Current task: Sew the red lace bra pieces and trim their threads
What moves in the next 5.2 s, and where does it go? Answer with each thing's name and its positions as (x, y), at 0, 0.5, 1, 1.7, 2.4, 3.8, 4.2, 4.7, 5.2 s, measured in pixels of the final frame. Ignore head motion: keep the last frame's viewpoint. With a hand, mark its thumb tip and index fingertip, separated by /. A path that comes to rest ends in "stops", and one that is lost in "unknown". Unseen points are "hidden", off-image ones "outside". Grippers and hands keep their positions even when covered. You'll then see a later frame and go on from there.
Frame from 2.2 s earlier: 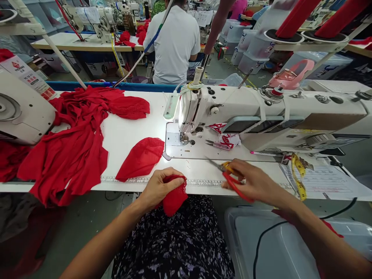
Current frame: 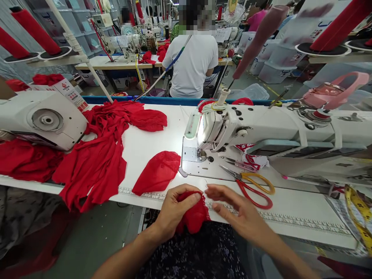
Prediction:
red and yellow handled scissors: (249, 183) (249, 183) (249, 183) (249, 183) (247, 186) (241, 190) (245, 187) (246, 191) (241, 205)
red lace bra cup: (194, 212) (185, 200) (179, 192) (195, 225) (193, 215) (191, 214) (163, 204) (163, 204) (166, 261)
red lace bra cup: (158, 172) (162, 174) (125, 206) (181, 209) (179, 211) (175, 209) (118, 171) (121, 172) (121, 172)
left hand: (200, 196)/(201, 197) (171, 159)/(167, 152) (134, 179)/(140, 183) (206, 212)/(202, 211) (189, 199)/(187, 201) (180, 198)/(178, 202) (134, 149)/(131, 145) (165, 232)/(167, 226) (179, 244)/(172, 239)

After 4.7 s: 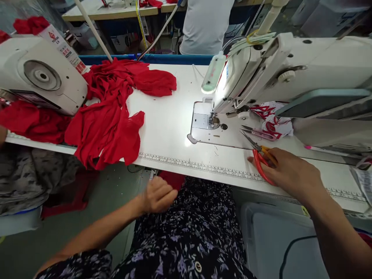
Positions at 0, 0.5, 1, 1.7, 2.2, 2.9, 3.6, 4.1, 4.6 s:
red and yellow handled scissors: (262, 156) (255, 166) (245, 183) (246, 193) (243, 191) (287, 158) (327, 164) stops
red lace bra cup: (172, 180) (175, 207) (213, 193) (200, 189) (197, 190) (169, 112) (168, 116) stops
left hand: (173, 188)/(175, 184) (188, 196)/(180, 192) (220, 181)/(216, 185) (217, 178)/(215, 181) (215, 181)/(213, 185) (184, 113)/(186, 105) (199, 141)/(201, 127) (198, 142)/(199, 129) (199, 142)/(200, 131)

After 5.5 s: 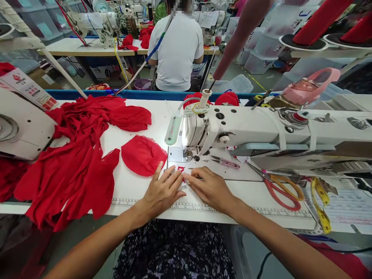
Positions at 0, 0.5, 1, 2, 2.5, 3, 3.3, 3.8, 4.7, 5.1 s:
small white piece with crossed red ribbon: (181, 174) (182, 175) (187, 172) (185, 177) (184, 175) (186, 175) (187, 176) stops
small metal thread snips: (225, 162) (225, 162) (225, 162) (192, 171) (200, 161) (191, 170) (192, 172) (197, 178) (201, 174) (199, 175)
left hand: (185, 191)/(185, 176) (184, 190)/(185, 176) (189, 171)/(185, 173) (191, 177)/(184, 178) (190, 172)/(183, 177) (189, 168)/(186, 175) (190, 169)/(186, 177) (191, 170)/(185, 178) (193, 178)/(185, 180) (192, 176)/(183, 184)
right hand: (194, 183)/(188, 176) (189, 169)/(186, 169) (200, 166)/(196, 166) (192, 174)/(198, 175) (200, 167)/(203, 174) (193, 173)/(197, 185) (194, 173)/(197, 185) (190, 180)/(195, 187) (194, 176)/(198, 185) (189, 178)/(194, 183)

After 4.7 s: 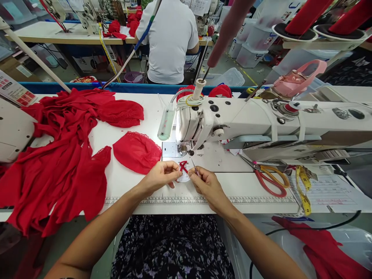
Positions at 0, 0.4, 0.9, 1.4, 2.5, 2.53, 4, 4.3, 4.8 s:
red and yellow handled scissors: (266, 174) (266, 174) (266, 174) (266, 174) (266, 174) (266, 174) (210, 213) (209, 211) (236, 191)
small white piece with crossed red ribbon: (184, 170) (183, 173) (181, 173) (181, 177) (177, 169) (177, 169) (187, 193) (189, 193) (180, 184)
small metal thread snips: (195, 168) (194, 169) (192, 171) (191, 165) (213, 160) stops
left hand: (187, 173)/(180, 175) (186, 170)/(178, 179) (186, 170)/(178, 176) (186, 174)/(178, 180) (180, 165)/(171, 171) (180, 165)/(172, 171) (191, 188)/(188, 191) (193, 187)/(189, 192) (184, 178)/(176, 188)
right hand: (188, 171)/(193, 179) (184, 172)/(189, 178) (182, 173)/(188, 180) (184, 169)/(186, 172) (238, 171)/(237, 162) (246, 173)/(245, 164) (197, 211)/(215, 213) (195, 210)/(214, 214) (227, 192)/(240, 198)

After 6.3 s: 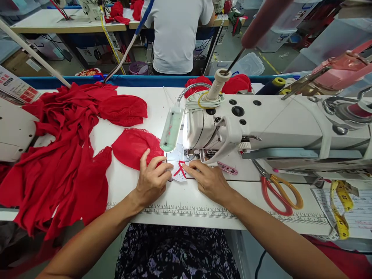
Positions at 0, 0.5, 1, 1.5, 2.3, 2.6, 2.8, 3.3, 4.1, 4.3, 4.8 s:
small white piece with crossed red ribbon: (180, 170) (183, 170) (182, 170) (182, 169) (185, 165) (186, 163) stops
left hand: (163, 172)/(174, 175) (174, 175)/(186, 171) (174, 175)/(183, 172) (175, 173)/(179, 167) (181, 173)/(187, 167) (182, 170)/(186, 164) stops
right hand: (202, 172)/(182, 165) (201, 172)/(182, 165) (202, 172)/(183, 164) (202, 172)/(183, 163) (203, 171)/(185, 159) stops

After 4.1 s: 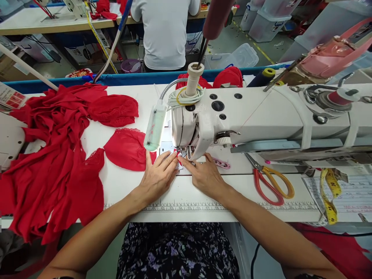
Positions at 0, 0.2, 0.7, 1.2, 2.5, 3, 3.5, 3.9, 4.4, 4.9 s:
red lace bra cup: (127, 149) (127, 149) (127, 149) (127, 149) (127, 149) (131, 153) (137, 198) (143, 204) (142, 204) (150, 186)
small white piece with crossed red ribbon: (179, 160) (179, 160) (179, 160) (179, 160) (174, 160) (175, 159) (171, 166) (171, 166) (172, 169) (177, 161)
left hand: (176, 169)/(179, 160) (176, 169)/(179, 159) (176, 169)/(179, 159) (176, 170)/(180, 160) (167, 167)/(169, 158) (150, 146)/(147, 145) (154, 174)/(151, 179) (162, 175)/(162, 180) (167, 175)/(164, 180) (170, 158)/(170, 159)
right hand: (196, 168)/(178, 156) (196, 167)/(179, 156) (196, 166)/(180, 155) (196, 165)/(182, 158) (198, 168)/(179, 160) (198, 166)/(181, 161) (160, 190)/(161, 180) (177, 178)/(171, 179) (182, 170)/(173, 166) (183, 170)/(180, 171)

